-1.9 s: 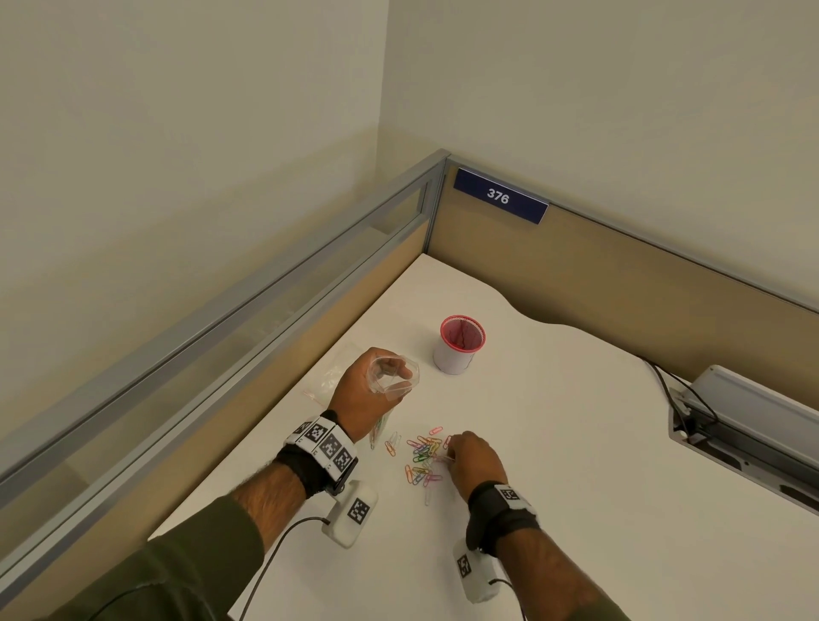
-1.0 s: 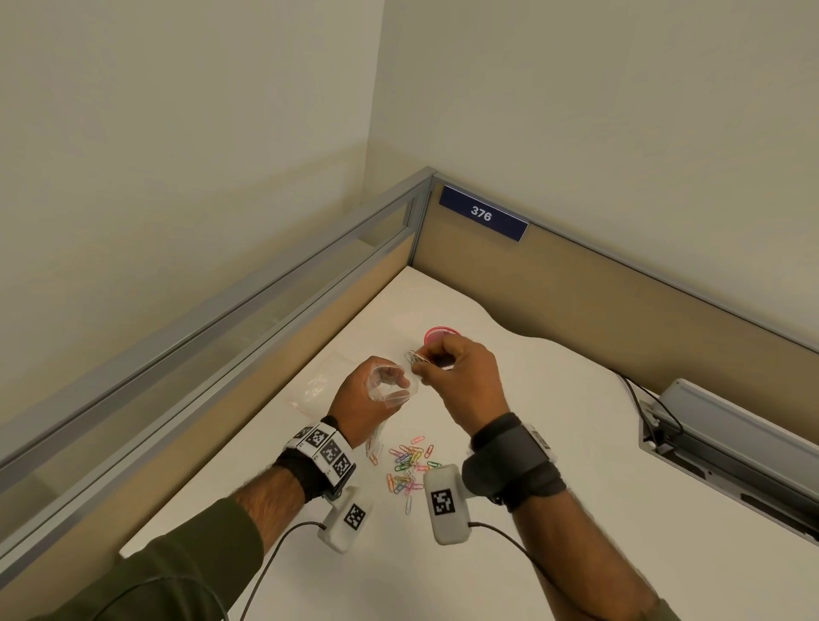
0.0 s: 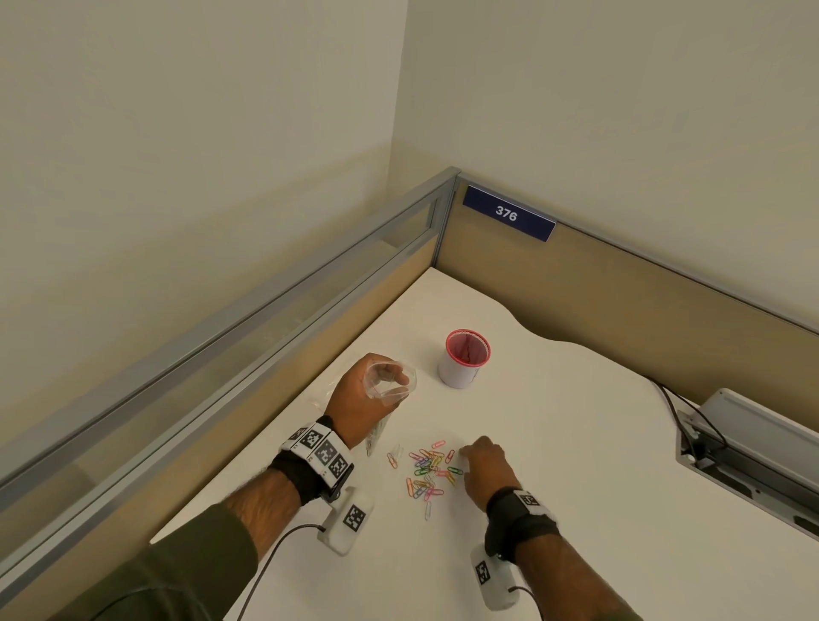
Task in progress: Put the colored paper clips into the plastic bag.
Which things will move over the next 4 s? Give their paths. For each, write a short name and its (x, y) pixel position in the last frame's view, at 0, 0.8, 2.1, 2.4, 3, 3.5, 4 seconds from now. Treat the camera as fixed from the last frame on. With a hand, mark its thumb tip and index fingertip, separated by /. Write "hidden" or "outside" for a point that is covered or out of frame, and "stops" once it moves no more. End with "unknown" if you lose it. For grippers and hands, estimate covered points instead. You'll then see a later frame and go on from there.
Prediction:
clear plastic zip bag: (386, 388) (363, 385) (386, 389) (385, 388) (403, 394) (407, 394) (398, 393)
colored paper clips: (431, 469) (416, 485) (418, 480) (426, 480) stops
left hand: (406, 391)/(397, 373) (381, 388)/(372, 367) (405, 392)/(397, 372) (405, 391)/(394, 372) (419, 397)/(411, 377) (426, 398)/(420, 379) (415, 396)/(407, 377)
right hand: (472, 468)/(462, 452) (410, 465)/(409, 465) (430, 476)/(431, 472) (445, 464)/(445, 465) (442, 384)/(439, 378) (433, 363)/(420, 353) (480, 490)/(474, 482)

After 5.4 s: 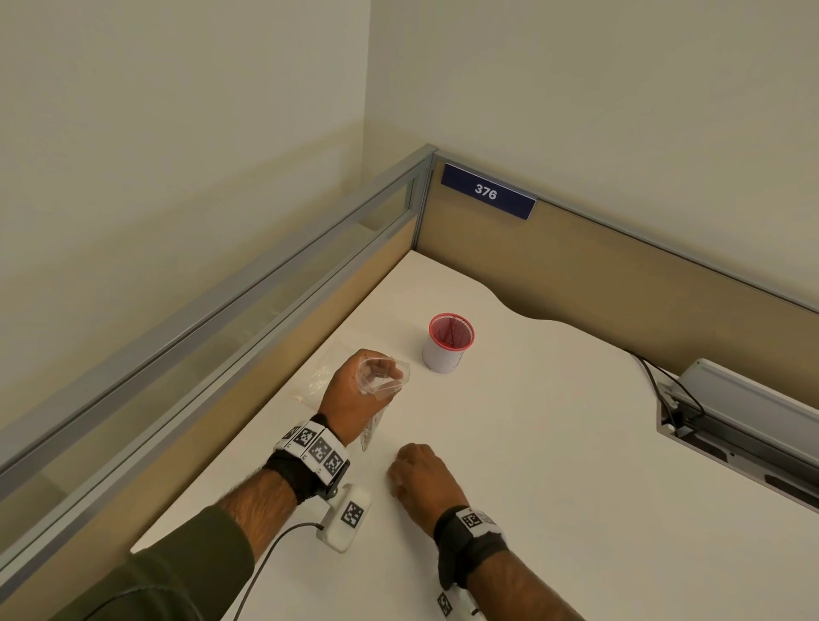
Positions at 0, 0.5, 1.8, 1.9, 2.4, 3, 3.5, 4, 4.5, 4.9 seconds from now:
left hand: (398, 385)/(388, 368) (396, 386)/(387, 367) (417, 378)/(399, 361) (406, 388)/(399, 364) (399, 383)/(390, 364) (387, 391)/(378, 372) (387, 392)/(377, 373) (385, 387)/(376, 369) stops
right hand: (395, 483)/(392, 473) (429, 498)/(421, 465) (389, 357)/(385, 353) (401, 351)/(392, 347) (464, 452)/(455, 440) (416, 496)/(409, 481) (435, 495)/(449, 482) (420, 493)/(424, 456) (431, 470)/(428, 472) (438, 464)/(438, 465)

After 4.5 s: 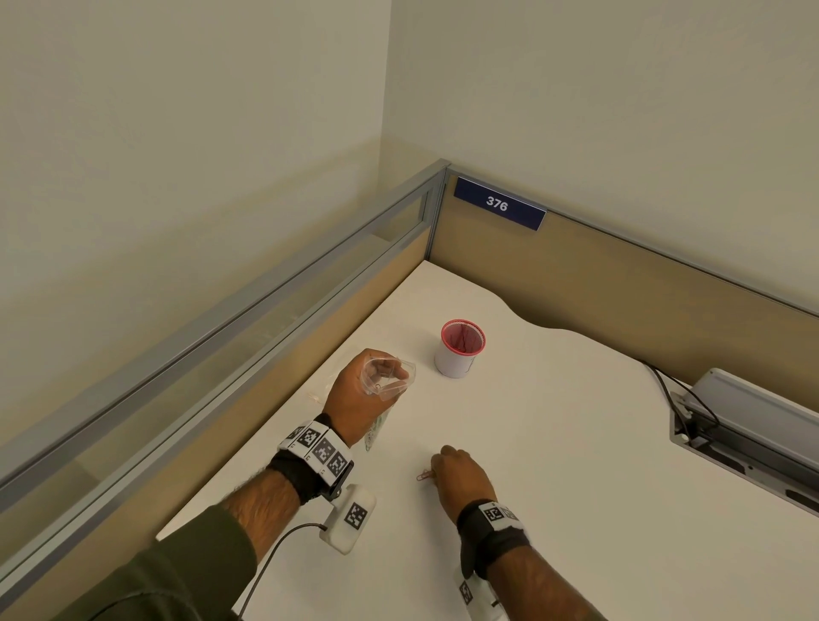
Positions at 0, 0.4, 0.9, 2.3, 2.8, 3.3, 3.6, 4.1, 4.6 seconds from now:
colored paper clips: (426, 475) (444, 468) (442, 484) (442, 484) (442, 484) (441, 474) (442, 476) stops
right hand: (442, 470)/(439, 473) (449, 464)/(450, 466) (435, 365)/(432, 359) (412, 484)/(405, 475) (469, 506)/(465, 473) (446, 471)/(443, 457) (446, 496)/(426, 475) (445, 477)/(445, 476) (458, 490)/(444, 479)

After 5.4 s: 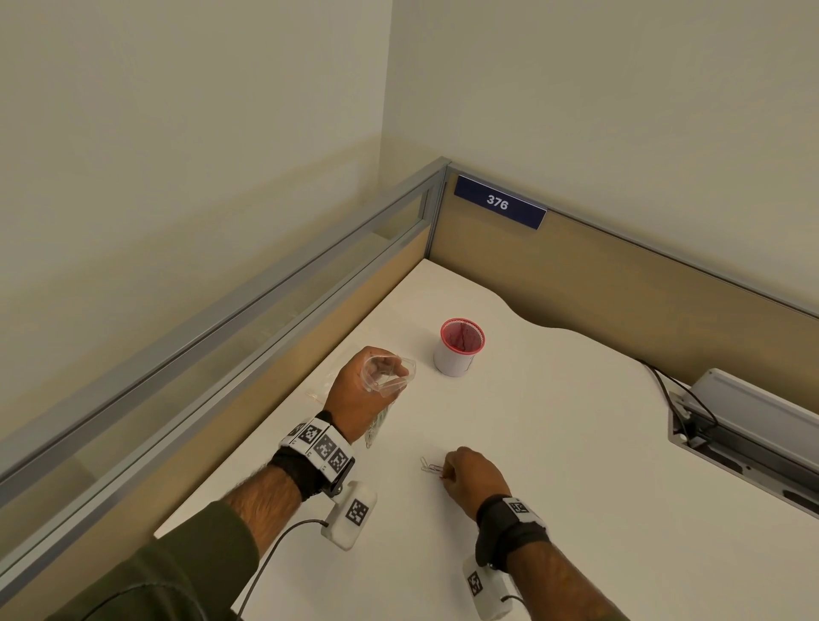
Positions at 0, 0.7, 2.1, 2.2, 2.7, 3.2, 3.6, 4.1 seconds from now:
right hand: (448, 472)/(446, 476) (396, 361)/(396, 357) (434, 461)/(434, 469) (437, 465)/(436, 469) (441, 389)/(439, 389) (435, 366)/(428, 363) (448, 474)/(445, 472) (434, 483)/(442, 471)

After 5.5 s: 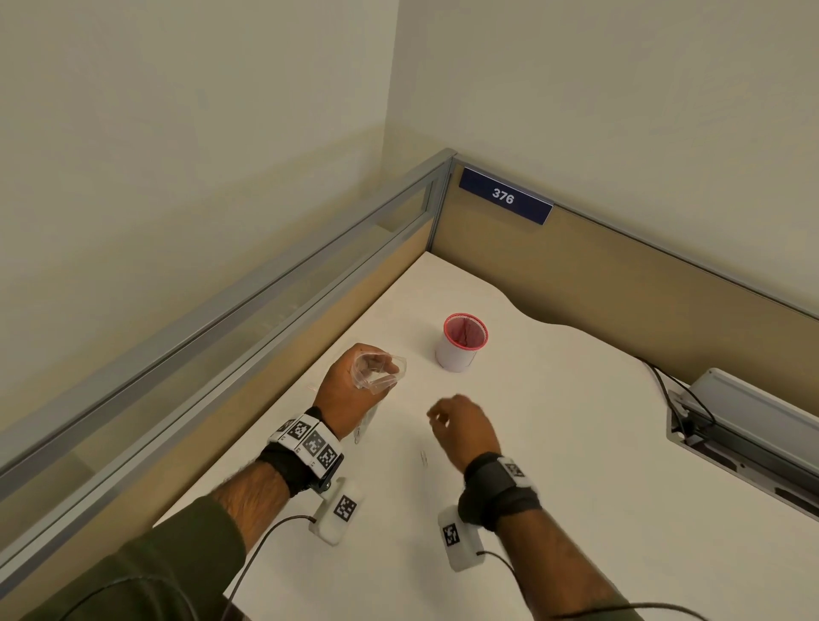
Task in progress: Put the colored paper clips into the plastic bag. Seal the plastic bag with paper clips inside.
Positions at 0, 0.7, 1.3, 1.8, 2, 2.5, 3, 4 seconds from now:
clear plastic zip bag: (376, 379) (372, 377) (375, 375) (376, 378) (385, 381) (399, 388) (417, 389) (425, 381)
left hand: (394, 381)/(385, 362) (391, 377)/(382, 360) (396, 376)/(386, 359) (393, 379)/(385, 361) (402, 382)/(393, 362) (420, 395)/(415, 372) (421, 384)/(403, 360) (406, 354)/(417, 359)
right hand: (434, 412)/(430, 411) (453, 455)/(450, 449) (449, 455)/(449, 460) (446, 433)/(446, 433) (433, 366)/(432, 365) (416, 378)/(422, 374) (444, 363)/(444, 364) (459, 372)/(459, 373)

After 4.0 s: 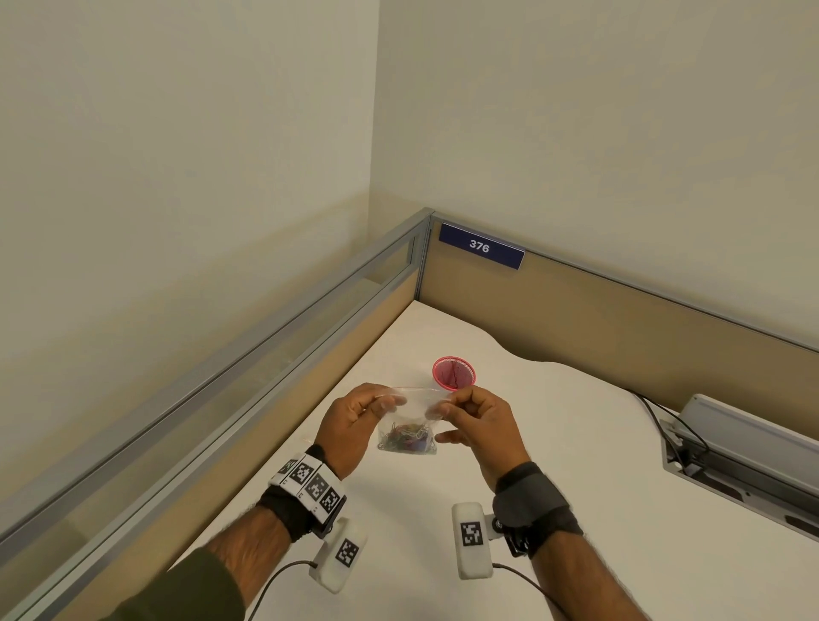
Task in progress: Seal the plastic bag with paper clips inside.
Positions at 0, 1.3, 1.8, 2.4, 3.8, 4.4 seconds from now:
clear plastic zip bag: (411, 421) (410, 443) (410, 442) (420, 445) (412, 429) (404, 444)
colored paper clips: (408, 438) (410, 453) (408, 452) (420, 451) (416, 443) (406, 444)
left hand: (392, 396)/(403, 400) (409, 418)/(411, 413) (413, 420)/(412, 414) (419, 419)/(416, 418) (375, 398)/(380, 410) (391, 424)/(388, 432)
right hand: (443, 410)/(444, 412) (429, 413)/(425, 417) (429, 414)/(426, 417) (429, 416)/(429, 417) (432, 413)/(438, 414) (432, 439)/(431, 441)

